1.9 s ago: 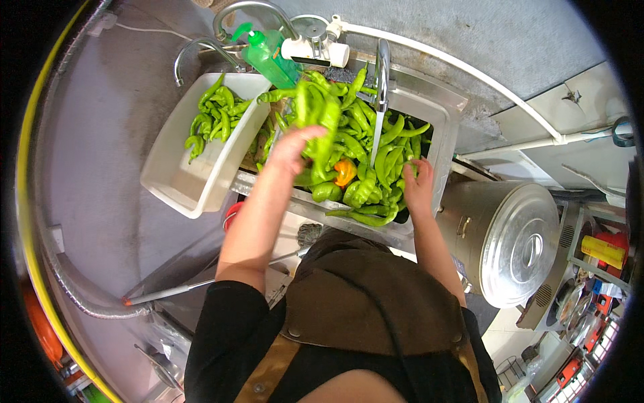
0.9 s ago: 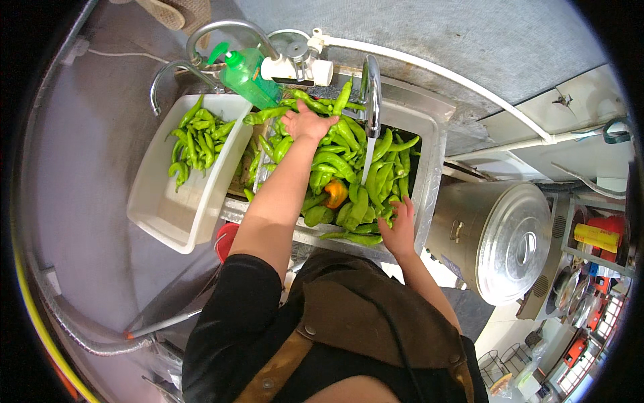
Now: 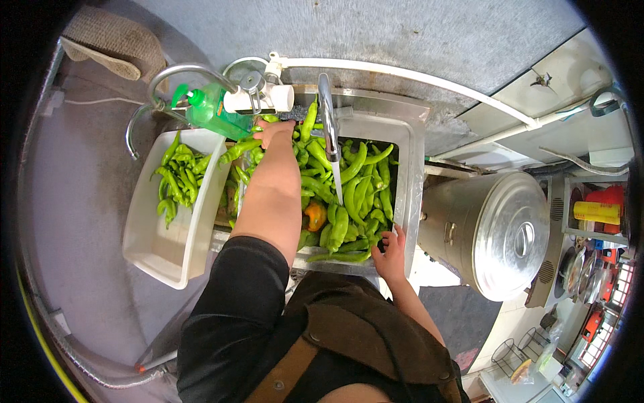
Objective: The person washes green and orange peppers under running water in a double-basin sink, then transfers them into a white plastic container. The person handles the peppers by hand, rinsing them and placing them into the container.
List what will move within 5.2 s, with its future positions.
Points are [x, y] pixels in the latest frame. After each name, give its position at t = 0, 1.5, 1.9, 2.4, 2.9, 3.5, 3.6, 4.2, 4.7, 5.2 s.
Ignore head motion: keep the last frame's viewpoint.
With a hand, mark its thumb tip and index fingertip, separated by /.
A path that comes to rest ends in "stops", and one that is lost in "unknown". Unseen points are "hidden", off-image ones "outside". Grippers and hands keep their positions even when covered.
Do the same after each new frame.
bunch of green peppers: [277, 125] [334, 191] [344, 185] [319, 181] [322, 180] [313, 179] [312, 176] [347, 171] [275, 178] [141, 215]
green pepper: hidden hidden hidden hidden hidden hidden hidden [379, 149] [387, 184] [157, 184]
left hand: [295, 123]/[261, 124] [343, 186]/[340, 159] [357, 159]/[354, 155] [316, 163]/[308, 153] [325, 194]/[318, 157] [325, 169]/[325, 161] [321, 157]/[324, 154] [347, 146]/[360, 147] [279, 166]/[281, 160] [127, 205]/[133, 201]
right hand: [376, 247]/[385, 234] [355, 178]/[355, 158] [361, 170]/[362, 162] [336, 167]/[339, 160] [344, 170]/[347, 159] [338, 195]/[340, 175] [339, 199]/[340, 180] [362, 176]/[358, 147] [369, 204]/[368, 180] [173, 219]/[170, 180]

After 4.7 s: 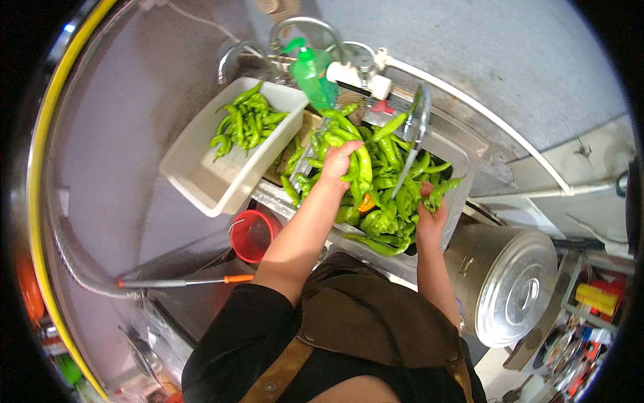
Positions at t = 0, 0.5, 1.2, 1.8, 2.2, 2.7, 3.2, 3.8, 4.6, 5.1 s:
bunch of green peppers: [351, 151] [202, 137] [228, 151] stops
green pepper: [440, 193] [239, 113] hidden hidden hidden hidden hidden hidden hidden hidden
bunch of green peppers: hidden hidden [339, 150] [348, 152] [353, 124] [335, 110] [325, 118] [400, 186] [383, 167] [395, 172]
left hand: [358, 142]/[359, 139] [194, 122]/[199, 121] [368, 180]/[375, 136] [365, 170]/[371, 144] [355, 137]/[347, 109] [341, 110]/[317, 88] [326, 106]/[303, 84] [409, 170]/[403, 145] [388, 151]/[377, 127] [406, 156]/[375, 140]
right hand: [419, 205]/[425, 185] [240, 149]/[251, 115] [412, 242]/[416, 233] [409, 253]/[414, 245] [406, 251]/[412, 241] [324, 227]/[313, 215] [337, 215]/[334, 208] [416, 189]/[421, 181] [399, 168]/[398, 160] [397, 176]/[407, 164]

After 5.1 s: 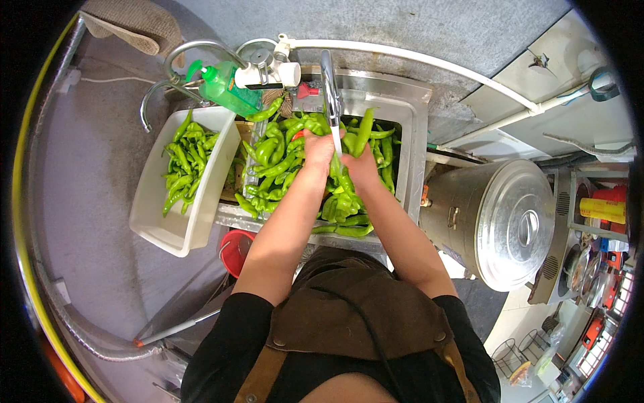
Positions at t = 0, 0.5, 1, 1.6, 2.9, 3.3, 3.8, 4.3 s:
bunch of green peppers: [337, 151] [319, 139] [321, 153] [268, 136] [182, 167] stops
bunch of green peppers: hidden hidden hidden hidden [273, 148] [264, 122] [331, 158] [355, 155]
left hand: [343, 130]/[311, 125] [318, 147]/[302, 150] [311, 145]/[322, 139] [288, 144]/[248, 135] [286, 147]/[273, 134] [263, 142]/[249, 131] [329, 165]/[313, 150] [344, 149]/[347, 145]
right hand: [340, 154]/[349, 138] [325, 160]/[332, 135] [340, 169]/[342, 140] [368, 181]/[378, 156] [368, 215]/[379, 194] [368, 203]/[378, 182] [372, 173]/[379, 163] [405, 155]/[400, 151]

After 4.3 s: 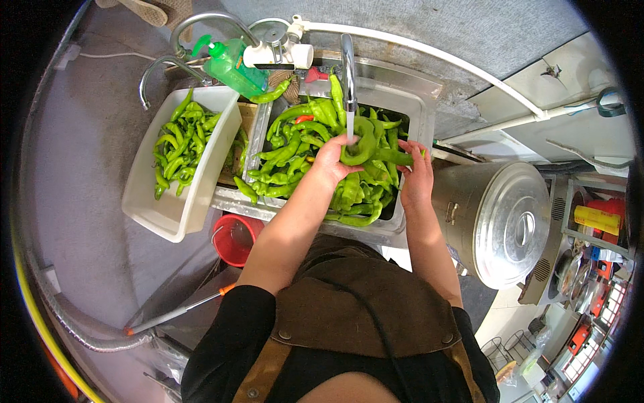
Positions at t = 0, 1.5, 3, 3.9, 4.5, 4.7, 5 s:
bunch of green peppers: [362, 143] [328, 140] [178, 149] stops
bunch of green peppers: hidden hidden [351, 152] [334, 135] [342, 139] [343, 138] [365, 156]
left hand: [353, 136]/[355, 133] [322, 142]/[319, 129] [338, 166]/[332, 155] [338, 128]/[326, 119] [350, 142]/[343, 136] [351, 142]/[345, 134] [359, 135]/[366, 132]
right hand: [415, 147]/[409, 142] [397, 187]/[409, 163] [368, 153]/[377, 132] [346, 157]/[359, 135] [346, 128]/[360, 121] [348, 131]/[361, 121] [375, 132]/[386, 121]

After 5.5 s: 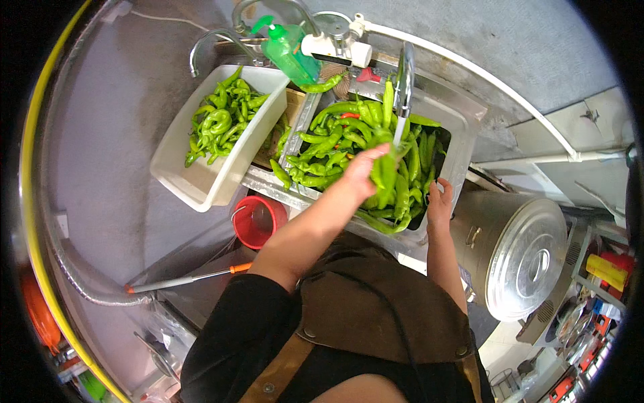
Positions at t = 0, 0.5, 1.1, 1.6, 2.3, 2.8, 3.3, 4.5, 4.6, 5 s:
bunch of green peppers: [384, 164] [211, 112] [215, 126] stops
bunch of green peppers: hidden hidden [350, 173] [387, 140] [375, 153] [351, 151] [375, 133] [376, 160] [378, 162] [388, 149]
left hand: [386, 143]/[391, 147] [215, 104]/[204, 107] [354, 185]/[344, 162] [381, 137]/[398, 138] [369, 143]/[379, 147] [351, 141]/[355, 144] [387, 143]/[384, 135] [359, 151]/[377, 143] [364, 148]/[379, 140] [394, 148]/[389, 132]
right hand: [433, 183]/[439, 178] [381, 203]/[399, 172] [407, 185]/[404, 163] [387, 175]/[400, 147] [384, 138]/[407, 119] [370, 142]/[386, 110] [386, 160]/[401, 128] [401, 180]/[393, 170] [405, 182]/[397, 173] [413, 139]/[417, 139]

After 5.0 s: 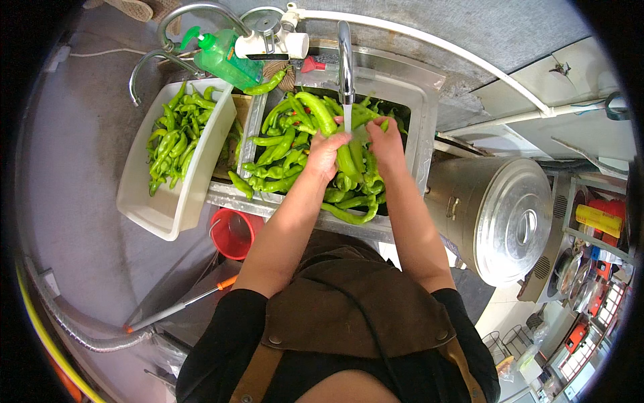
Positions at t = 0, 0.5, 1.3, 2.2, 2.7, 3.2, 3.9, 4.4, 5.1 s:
bunch of green peppers: [342, 139] [348, 141] [340, 136] [316, 137] [133, 158] [158, 172] stops
bunch of green peppers: hidden hidden hidden hidden [389, 135] [351, 147] [315, 154] [171, 148] [171, 148]
bunch of green peppers: hidden hidden hidden hidden hidden hidden [372, 125] [371, 124] [329, 126]
left hand: [349, 136]/[341, 120] [357, 144]/[351, 127] [354, 135]/[342, 121] [328, 139]/[317, 121] [134, 146]/[130, 156] [346, 135]/[354, 139] [302, 129]/[310, 123] [212, 160]/[195, 149] [318, 104]/[327, 110]
right hand: [368, 122]/[373, 121] [370, 92]/[354, 97] [367, 107]/[360, 110] [389, 155]/[396, 136] [394, 154]/[396, 137] [352, 174]/[362, 155] [361, 136]/[384, 118] [361, 140]/[374, 120] [369, 147]/[378, 133]

